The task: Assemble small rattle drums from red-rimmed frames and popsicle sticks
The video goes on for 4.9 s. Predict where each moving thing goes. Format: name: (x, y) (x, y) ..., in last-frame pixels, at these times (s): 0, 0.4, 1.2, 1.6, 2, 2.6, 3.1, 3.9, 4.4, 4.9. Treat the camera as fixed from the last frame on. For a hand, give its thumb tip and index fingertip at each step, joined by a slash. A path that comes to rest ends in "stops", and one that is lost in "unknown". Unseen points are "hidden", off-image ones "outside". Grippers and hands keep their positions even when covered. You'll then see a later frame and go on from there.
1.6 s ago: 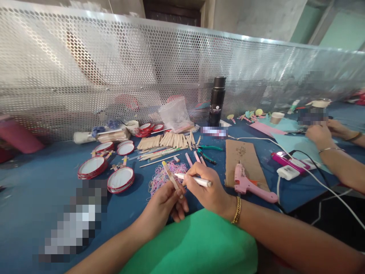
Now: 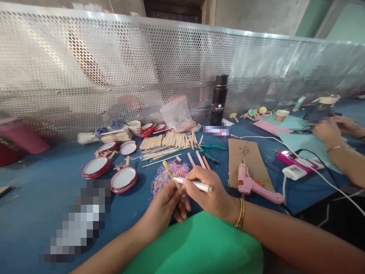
right hand: (187, 180)/(189, 187) (188, 180)/(190, 186) (188, 180)/(190, 186) (188, 180)/(190, 187) (189, 179)/(191, 186) (187, 180)/(189, 185) (188, 178)/(190, 185) (188, 181)/(190, 188) (188, 180)/(184, 179) (188, 178)/(187, 180)

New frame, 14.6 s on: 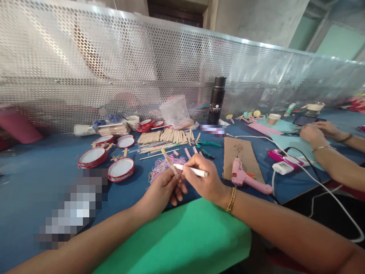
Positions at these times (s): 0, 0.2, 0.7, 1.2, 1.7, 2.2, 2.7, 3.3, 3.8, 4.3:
right hand: (185, 169)/(187, 173) (185, 169)/(187, 173) (185, 168)/(187, 172) (186, 167)/(188, 171) (185, 167)/(181, 164) (188, 165)/(189, 170) stops

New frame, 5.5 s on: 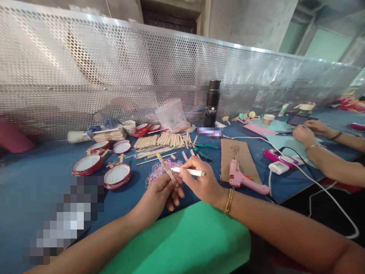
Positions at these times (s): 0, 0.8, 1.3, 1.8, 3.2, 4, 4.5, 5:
left hand: (183, 178)/(182, 186) (184, 178)/(182, 186) (184, 178)/(182, 187) (185, 179)/(182, 187) (184, 179)/(182, 186) (182, 179)/(181, 191) (182, 181)/(182, 195) (182, 180)/(180, 196)
right hand: (182, 171)/(184, 175) (182, 171)/(184, 175) (181, 172)/(183, 175) (180, 172)/(182, 174) (182, 171)/(184, 175) (180, 179)/(173, 172) (182, 181)/(175, 173) (186, 174)/(182, 171)

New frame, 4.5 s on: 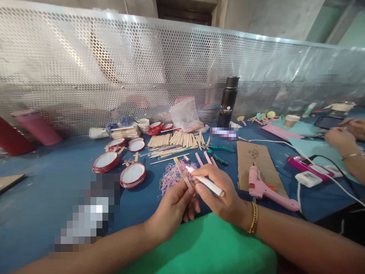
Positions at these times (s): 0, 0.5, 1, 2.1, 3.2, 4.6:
popsicle stick with yellow tip: (183, 174) (183, 172) (182, 170) (193, 174) (192, 178) (193, 178)
white marker pen: (205, 181) (208, 179) (207, 180) (210, 175) (209, 179) (211, 179)
left hand: (199, 186)/(199, 201) (200, 185)/(197, 202) (199, 184)/(196, 198) (78, 198)/(94, 186) (68, 201)/(85, 188) outside/(71, 252)
right hand: (200, 187)/(193, 178) (205, 180)/(200, 176) (203, 179)/(200, 179) (195, 181)/(196, 172) stops

